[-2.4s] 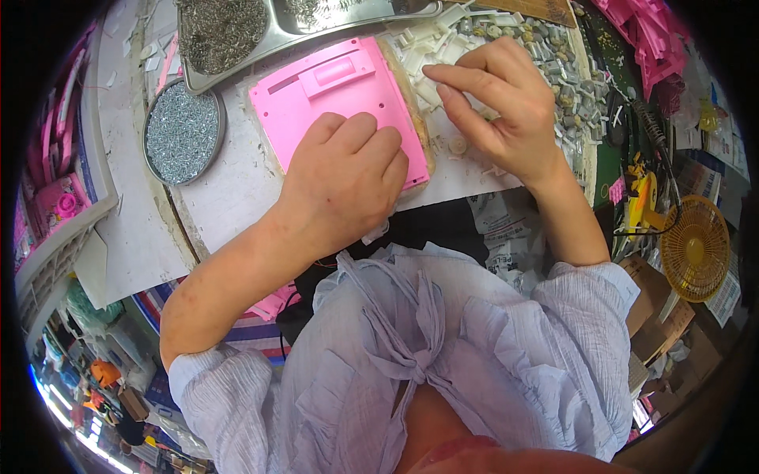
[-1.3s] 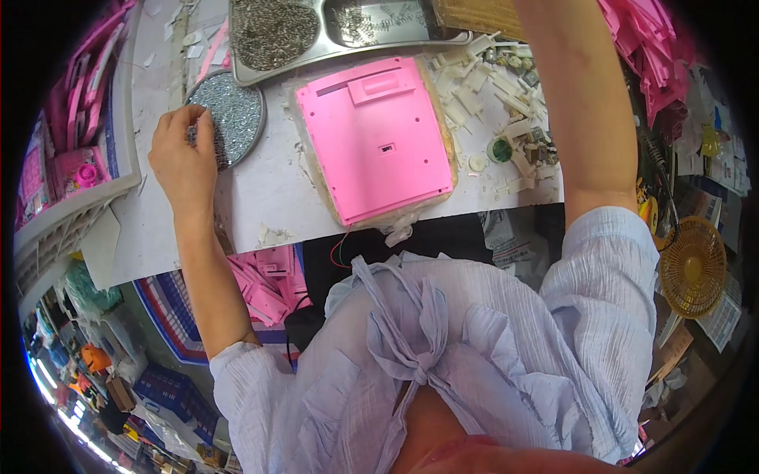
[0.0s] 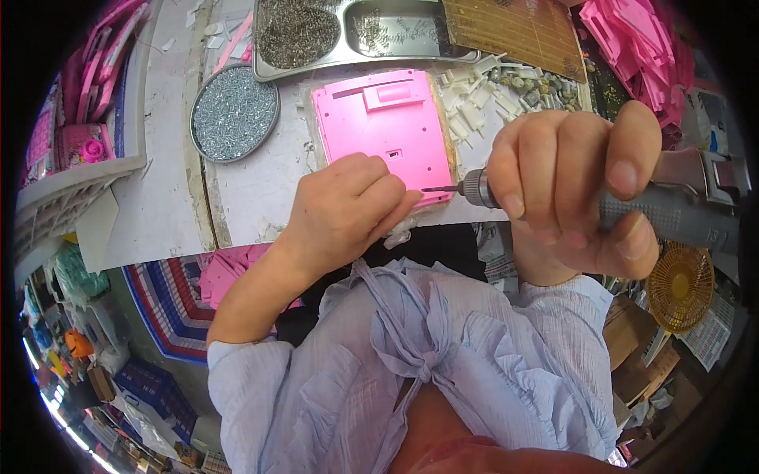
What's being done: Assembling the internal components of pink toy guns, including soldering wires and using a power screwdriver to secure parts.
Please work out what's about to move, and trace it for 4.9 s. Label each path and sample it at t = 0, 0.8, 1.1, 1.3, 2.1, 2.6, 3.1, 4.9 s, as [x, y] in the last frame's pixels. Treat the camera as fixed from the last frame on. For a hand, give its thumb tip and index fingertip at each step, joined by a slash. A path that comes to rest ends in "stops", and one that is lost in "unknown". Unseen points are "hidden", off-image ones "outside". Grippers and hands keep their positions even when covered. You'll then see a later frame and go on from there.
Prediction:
grey power screwdriver: [646, 213] [621, 223] [608, 232] [588, 247] [576, 126] [527, 9] [581, 91] outside
left hand: [395, 195]/[393, 190] [413, 209]/[417, 201] [394, 173]/[389, 166] [398, 178]/[388, 175] [399, 181]/[393, 175] [401, 185]/[391, 183] [401, 183]/[389, 183] [236, 121]/[234, 121]
right hand: [637, 270]/[626, 189] [556, 248]/[540, 178] [528, 228]/[526, 196] [481, 233]/[498, 209] [450, 130]/[476, 128] [428, 30]/[451, 37] [487, 110]/[476, 100] [290, 74]/[315, 67]

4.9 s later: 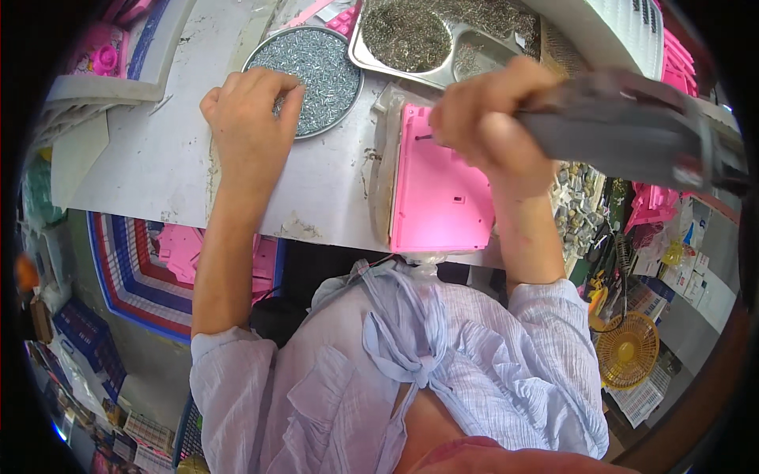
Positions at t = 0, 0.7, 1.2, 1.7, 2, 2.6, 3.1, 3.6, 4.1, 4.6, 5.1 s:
closed pink toy casing: [446, 184] [446, 184] [446, 184] [446, 184] [446, 184] [446, 184] [446, 184] [446, 184] [446, 184] [458, 199] [205, 281]
grey power screwdriver: [611, 130] [636, 256] [629, 268] [610, 248] [552, 228] [596, 288] [525, 324] [642, 206] [640, 245] [660, 285] [660, 213]
left hand: [298, 90]/[296, 89] [393, 200]/[390, 188] [387, 205]/[386, 201] [344, 204]/[335, 210] [366, 232]/[350, 232] [398, 241]/[396, 236] [381, 254]/[416, 217] [439, 213]/[459, 189] [431, 214]/[453, 191] [463, 145]/[482, 116] [195, 289]/[204, 292]
right hand: [465, 110]/[478, 112] [615, 331]/[584, 246] [600, 340]/[570, 278] [526, 291]/[503, 226] [391, 238]/[418, 222] [501, 354]/[488, 291] [394, 311]/[416, 297] [608, 187]/[609, 166] [593, 221]/[586, 211] [642, 303]/[644, 265] [656, 226]/[648, 191]

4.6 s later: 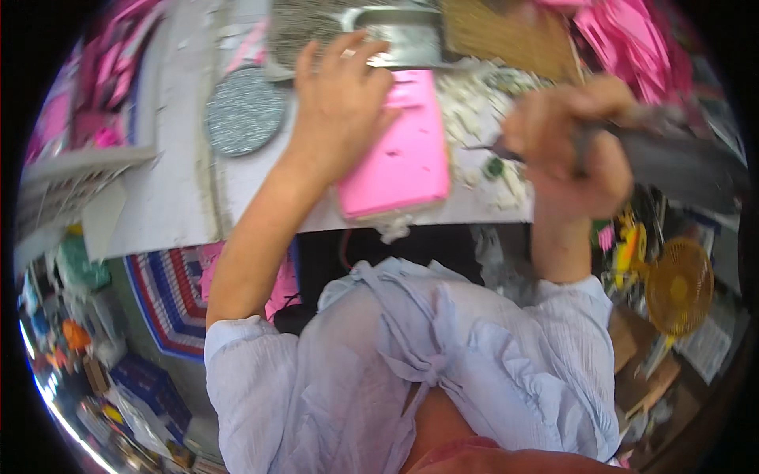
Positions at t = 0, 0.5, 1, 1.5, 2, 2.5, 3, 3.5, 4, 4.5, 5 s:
closed pink toy casing: [394, 148] [244, 301] [194, 301] [194, 301] hidden hidden hidden hidden hidden hidden hidden
grey power screwdriver: [658, 160] [622, 82] [589, 55] [571, 13] [563, 13] [555, 13] [546, 13] stops
open pink toy casing with circuit board: hidden hidden hidden hidden [366, 130] [404, 193] [402, 147] [397, 133] [390, 140] stops
left hand: [391, 102]/[391, 70] [236, 310]/[245, 313] unknown
right hand: [612, 161]/[577, 105] [584, 66]/[554, 40] [524, 47]/[501, 28] [544, 23]/outside [429, 55]/[340, 78] [465, 97]/[378, 109] [463, 135]/[449, 103] [446, 181]/[447, 148] [458, 251]/[441, 225] [374, 218]/[366, 200] [433, 186]/[432, 161]

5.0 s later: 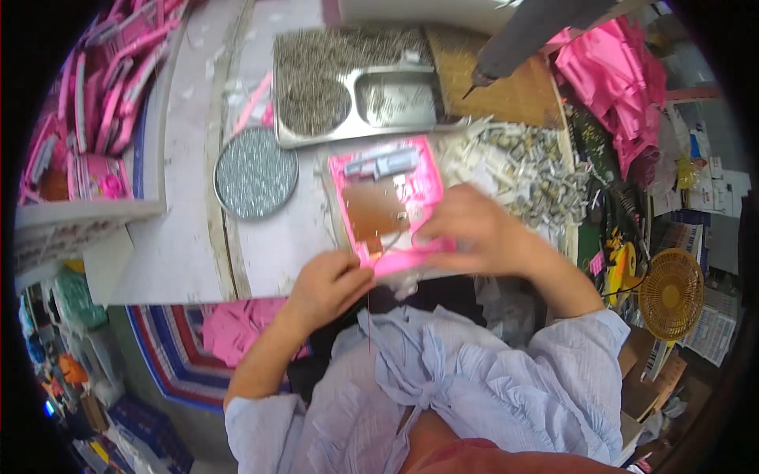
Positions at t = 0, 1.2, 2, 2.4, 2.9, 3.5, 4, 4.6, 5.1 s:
flat white plastic latch with stem: hidden hidden hidden hidden hidden [466, 237] [459, 249] [480, 243] [437, 213]
left hand: [370, 284]/[367, 273] [361, 282]/[360, 270] [363, 282]/[363, 272] [362, 286]/[361, 274] [395, 96]/[393, 88] [408, 239]/[411, 224] [399, 251]/[414, 244] [422, 196]/[412, 187] [390, 214]/[389, 208]
right hand: [436, 247]/[432, 224] outside [427, 249]/[421, 235] [457, 212]/[449, 199] [506, 171]/[509, 153] [470, 253]/[474, 225] [464, 260]/[464, 240] [479, 255]/[480, 231] [448, 222]/[446, 206]

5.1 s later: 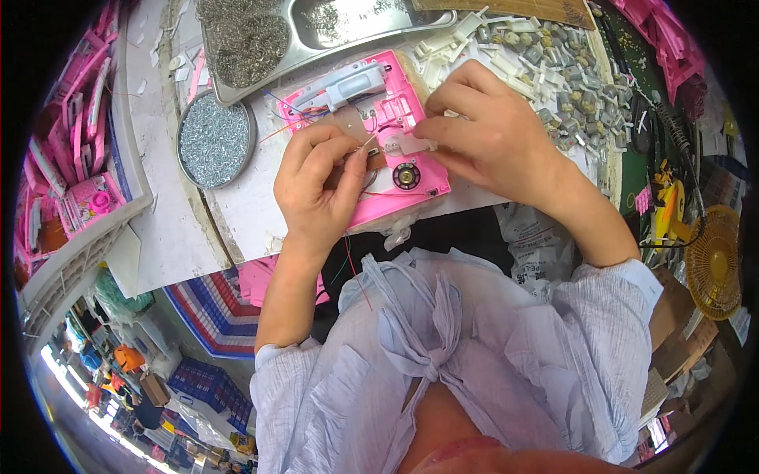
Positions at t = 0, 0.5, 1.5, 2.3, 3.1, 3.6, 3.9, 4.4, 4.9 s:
small grey plastic button with stem: hidden hidden [472, 137] [547, 129] [540, 140] [509, 159] [486, 174] [437, 182] [434, 206]
left hand: [360, 150]/[354, 145] [370, 151]/[367, 146] [465, 149]/[430, 150] outside outside [455, 160]/[459, 142] [429, 210]/[429, 190] [423, 209]/[410, 185] [410, 215]/[402, 204]
right hand: [437, 150]/[427, 131] [421, 151]/[414, 133] [479, 163]/[462, 121] [556, 149]/[563, 133] [539, 160]/[537, 123] [518, 147]/[502, 126] [491, 199]/[474, 147] [442, 212]/[421, 163] [446, 221]/[435, 197]

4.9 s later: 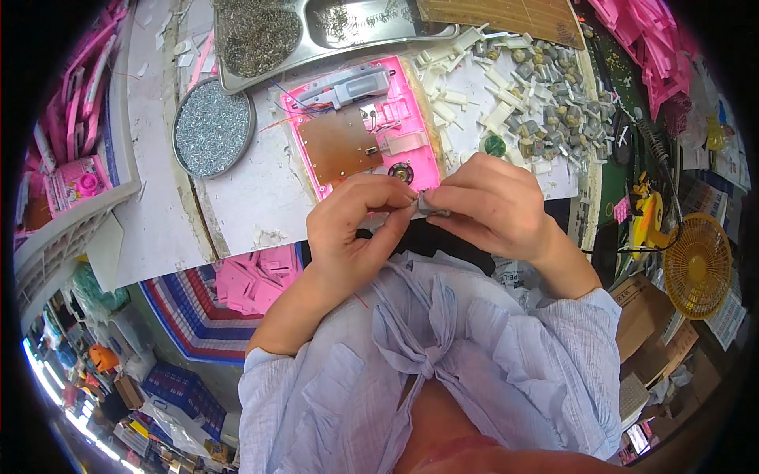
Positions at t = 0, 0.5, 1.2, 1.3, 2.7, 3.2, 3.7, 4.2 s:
small grey plastic button with stem: [429, 203] [435, 193] [428, 185] [428, 186] [408, 116] [399, 110] hidden hidden
left hand: [404, 212]/[399, 199] [390, 204]/[386, 194] [407, 198]/[399, 184] [406, 197]/[400, 185] [365, 185]/[369, 172] [315, 140]/[305, 122] [325, 148]/[321, 139] [324, 158]/[318, 150]
right hand: [438, 218]/[432, 192] [437, 208]/[433, 178] [436, 179]/[427, 179] [435, 179]/[426, 179] [419, 125]/[413, 100] [417, 115]/[406, 96] [347, 122]/[333, 113] [347, 132]/[336, 118]

